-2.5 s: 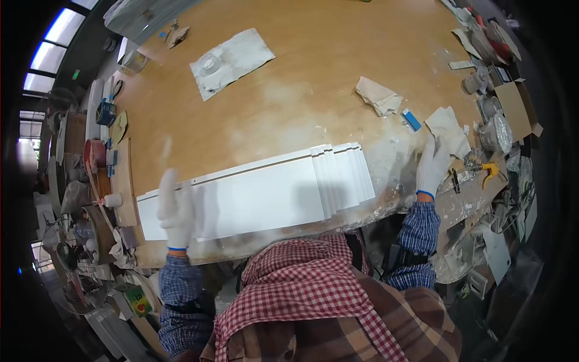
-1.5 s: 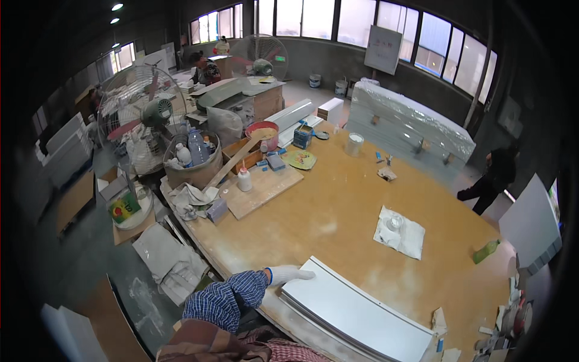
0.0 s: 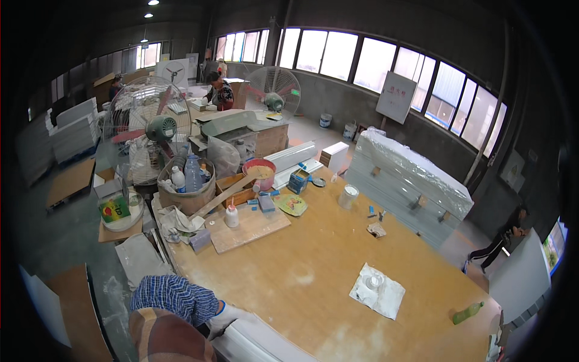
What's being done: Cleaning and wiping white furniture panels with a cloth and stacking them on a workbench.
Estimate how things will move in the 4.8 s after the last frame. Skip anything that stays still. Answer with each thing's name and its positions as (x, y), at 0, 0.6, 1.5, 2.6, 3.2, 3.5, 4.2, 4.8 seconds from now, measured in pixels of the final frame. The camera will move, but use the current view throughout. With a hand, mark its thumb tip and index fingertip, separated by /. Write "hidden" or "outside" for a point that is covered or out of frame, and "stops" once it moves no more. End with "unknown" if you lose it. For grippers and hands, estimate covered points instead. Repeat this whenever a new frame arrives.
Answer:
stack of white panels: (258, 348) (278, 349) (293, 350) outside outside stops
left hand: (259, 318)/(250, 333) (248, 300)/(258, 309) (248, 302)/(255, 303) (249, 292)/(254, 302) (242, 225)/(245, 234) (267, 320)/(264, 325) outside outside/(290, 361)
right hand: outside/(388, 359) (370, 358)/(386, 346) (369, 339)/(385, 331) outside outside outside outside outside

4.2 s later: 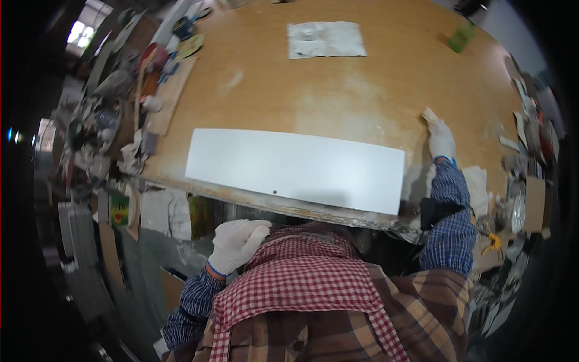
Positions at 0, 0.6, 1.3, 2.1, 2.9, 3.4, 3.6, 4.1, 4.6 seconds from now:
beige wiping cloth: (431, 119) (275, 183) (219, 200) (220, 192) (237, 165) (384, 154) (302, 143) (197, 165) (225, 156)
left hand: (260, 228)/(264, 225) (253, 207)/(251, 168) (200, 198)/(212, 183) (204, 193)/(219, 181) (204, 151)/(207, 141) (198, 154)/(204, 145) (205, 151)/(213, 146) (188, 151)/(204, 142) (283, 225)/(289, 193)
right hand: (426, 125)/(428, 120) (307, 172)/(292, 166) (246, 202)/(246, 186) (237, 182)/(240, 167) (228, 176)/(231, 168) (367, 146)/(383, 131) (284, 136)/(293, 118) (194, 181)/(191, 168) (230, 177)/(218, 162)

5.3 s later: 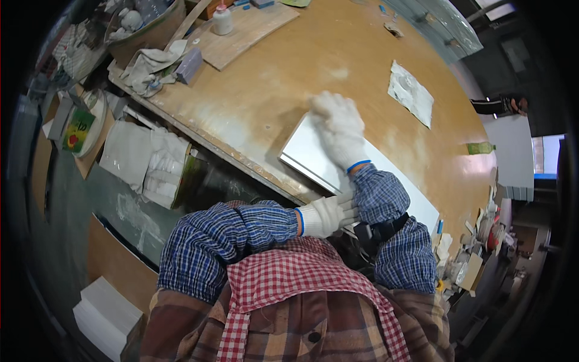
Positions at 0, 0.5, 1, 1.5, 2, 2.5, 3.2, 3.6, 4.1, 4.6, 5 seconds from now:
beige wiping cloth: (333, 110) (346, 146) (397, 195) (416, 248) (434, 259) (390, 194) (427, 216) (342, 139) (337, 126) (383, 175) (348, 179)
white grooved panel: (373, 177) (373, 177) (373, 177) (371, 194) (392, 190) (378, 193) (377, 191) (384, 190) (380, 185) (374, 176) (375, 184)
left hand: (339, 228)/(357, 215) (318, 120)/(322, 99) (318, 140)/(326, 122) (278, 175)/(310, 155) (315, 123)/(316, 116) (322, 121)/(329, 111) (322, 126)/(330, 117) (317, 97)/(320, 85) (277, 148)/(281, 135) (274, 118)/(277, 105) (333, 124)/(339, 115)
right hand: (316, 131)/(311, 111) (323, 153)/(324, 143) (386, 185)/(392, 181) (418, 238)/(424, 232) (429, 253)/(442, 246) (374, 190)/(385, 181) (420, 199)/(424, 197) (331, 144)/(335, 137) (314, 132)/(317, 121) (358, 177)/(373, 157) (332, 193)/(335, 170)

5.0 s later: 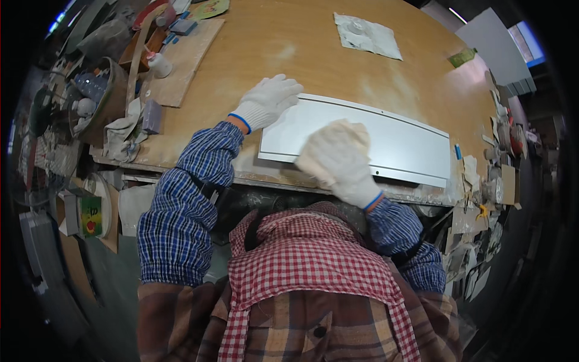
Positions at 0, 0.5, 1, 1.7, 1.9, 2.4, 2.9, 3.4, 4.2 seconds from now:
beige wiping cloth: (333, 148) (356, 156) (432, 163) (325, 118) (277, 126) (366, 136) (343, 123) (344, 124) (291, 118)
white grooved panel: (362, 140) (325, 147) (253, 106) (207, 114) (211, 105) (215, 96) stops
left hand: (295, 103)/(299, 91) (233, 134)/(224, 130) (152, 176)/(166, 166) (169, 183)/(179, 175) (174, 171)/(187, 169) (224, 146)/(219, 139) (294, 113)/(280, 100) (296, 112)/(279, 101) (235, 128)/(237, 115)
right hand: (325, 168)/(316, 145) (348, 170)/(344, 157) (418, 160)/(426, 152) (301, 137)/(297, 121) (268, 144)/(265, 130) (354, 138)/(356, 122) (323, 132)/(330, 107) (323, 132)/(332, 108) (273, 132)/(275, 118)

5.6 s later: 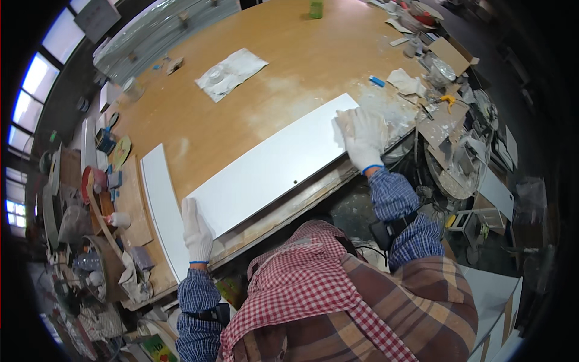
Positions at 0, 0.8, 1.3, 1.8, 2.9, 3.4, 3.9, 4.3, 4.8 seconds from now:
beige wiping cloth: (358, 124) (397, 163) (264, 207) (334, 100) (291, 183) (314, 139) (389, 100) (305, 150) (308, 144)
white grooved panel: (277, 166) (299, 176) (295, 169) (286, 188) (293, 178) (286, 181) (208, 190) (172, 221) (175, 219)
left hand: (196, 217)/(191, 201) (249, 249)/(243, 227) (217, 229)/(226, 223) (219, 243)/(231, 239) (201, 252)/(234, 229) (227, 248)/(239, 241) (186, 288)/(194, 271) (183, 286)/(187, 278) (190, 290)/(198, 292)
right hand: (340, 129)/(343, 118) (415, 160)/(411, 151) (262, 231)/(246, 212) (317, 106)/(321, 94) (303, 205)/(283, 198) (309, 163)/(299, 154) (393, 101)/(399, 98) (307, 157)/(290, 142) (303, 160)/(293, 144)

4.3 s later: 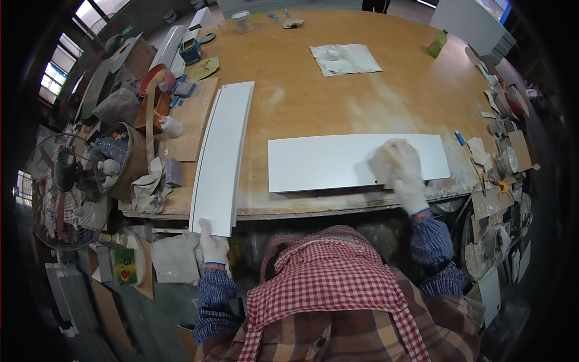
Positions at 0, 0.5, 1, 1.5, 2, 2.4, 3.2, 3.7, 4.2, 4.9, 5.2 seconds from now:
beige wiping cloth: (394, 160) (394, 157) (388, 156) (381, 156) (398, 157) (373, 160) (252, 184) (388, 156) (448, 162) (446, 153) (440, 165)
left hand: (200, 219)/(206, 213) (203, 225)/(209, 232) (281, 164)/(262, 147) (277, 165)/(261, 150) (278, 164)/(266, 150) (282, 165)/(269, 151) (264, 209)/(260, 193) (280, 170)/(265, 149) (299, 158)/(292, 138) (297, 163)/(290, 140) (301, 174)/(295, 143)
right hand: (393, 167)/(386, 146) (383, 168)/(381, 149) (372, 166)/(378, 146) (367, 170)/(368, 152) (379, 170)/(382, 153) (355, 177)/(360, 157) (253, 218)/(238, 195) (370, 167)/(372, 157) (435, 155)/(445, 147) (431, 150)/(442, 136) (426, 163)/(433, 156)

